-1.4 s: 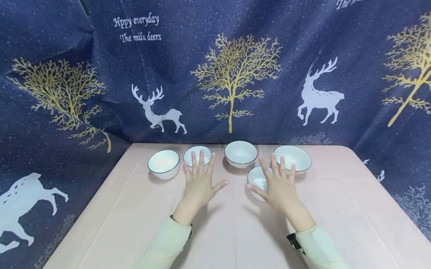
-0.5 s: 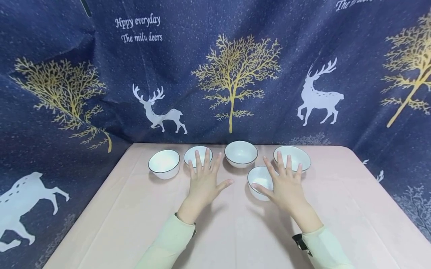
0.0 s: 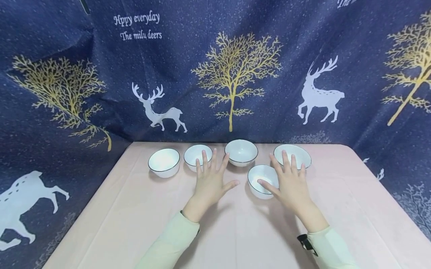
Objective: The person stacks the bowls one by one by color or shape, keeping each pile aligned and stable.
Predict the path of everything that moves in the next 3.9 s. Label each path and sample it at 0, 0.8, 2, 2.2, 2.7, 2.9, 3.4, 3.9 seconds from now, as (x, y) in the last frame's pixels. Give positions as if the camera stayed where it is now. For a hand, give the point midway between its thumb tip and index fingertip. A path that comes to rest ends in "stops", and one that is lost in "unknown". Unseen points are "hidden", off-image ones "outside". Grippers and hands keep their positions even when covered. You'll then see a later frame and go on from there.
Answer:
left hand: (233, 168) (243, 166) (246, 164) (247, 165) (246, 167) (247, 167) (243, 167) (242, 166)
right hand: (264, 168) (274, 166) (279, 171) (279, 174) (279, 177) (279, 178) (276, 175) (276, 173)

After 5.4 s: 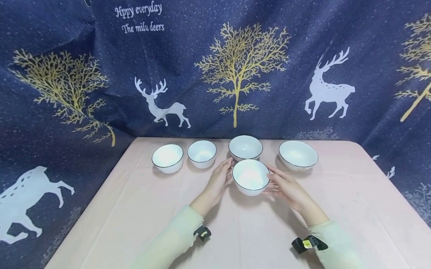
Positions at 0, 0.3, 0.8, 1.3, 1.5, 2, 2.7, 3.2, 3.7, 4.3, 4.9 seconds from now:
small white bowl with dark rim: (251, 176) (246, 177) (236, 178) (228, 179) (225, 181) (218, 185) (209, 192) stops
left hand: (230, 160) (225, 160) (213, 163) (203, 164) (200, 164) (194, 167) (192, 170) (190, 172) (188, 170) (183, 167) (185, 161)
right hand: (267, 171) (262, 172) (251, 171) (243, 172) (240, 173) (232, 176) (223, 184) stops

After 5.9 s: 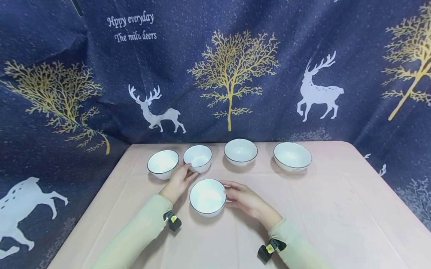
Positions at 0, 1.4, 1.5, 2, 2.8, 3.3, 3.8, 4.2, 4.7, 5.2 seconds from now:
small white bowl with dark rim: (207, 197) (208, 197) (208, 197) (208, 198) (208, 198) (208, 201) (208, 206) (208, 210) stops
small white bowl with dark rim: (197, 158) (200, 156) (200, 155) (201, 159) (200, 171) (202, 178) (205, 183) (206, 187) (207, 189) (207, 191)
left hand: (186, 164) (191, 165) (189, 165) (189, 165) (184, 174) (186, 179) (189, 182) (189, 185) stops

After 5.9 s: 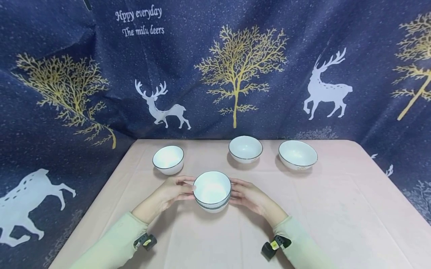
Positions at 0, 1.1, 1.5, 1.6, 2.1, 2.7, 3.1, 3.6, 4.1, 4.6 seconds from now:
left hand: (194, 184) (181, 172) (155, 158) (148, 156) (147, 159) (152, 162) (155, 164) (154, 165) (154, 167) (156, 163)

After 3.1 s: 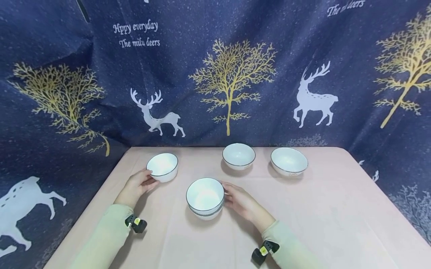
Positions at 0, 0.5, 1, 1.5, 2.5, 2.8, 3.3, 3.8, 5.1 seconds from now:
small white bowl with dark rim: (162, 167) (162, 166) (162, 167) (165, 165) (178, 161) (183, 163) (192, 168) (199, 175) (206, 188)
left hand: (149, 171) (147, 172) (148, 174) (150, 170) (162, 166) (166, 166) (175, 170) (181, 174) (188, 181)

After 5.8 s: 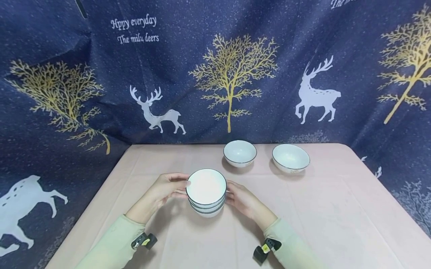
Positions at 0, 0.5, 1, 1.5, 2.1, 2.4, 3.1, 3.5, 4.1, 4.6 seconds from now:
left hand: (189, 182) (189, 182) (190, 182) (188, 181) (184, 175) (190, 172) (230, 163) (259, 159) (265, 151) (267, 149)
right hand: (221, 182) (221, 182) (223, 183) (229, 187) (257, 178) (271, 171) (300, 160) (309, 155) (320, 151) (318, 151)

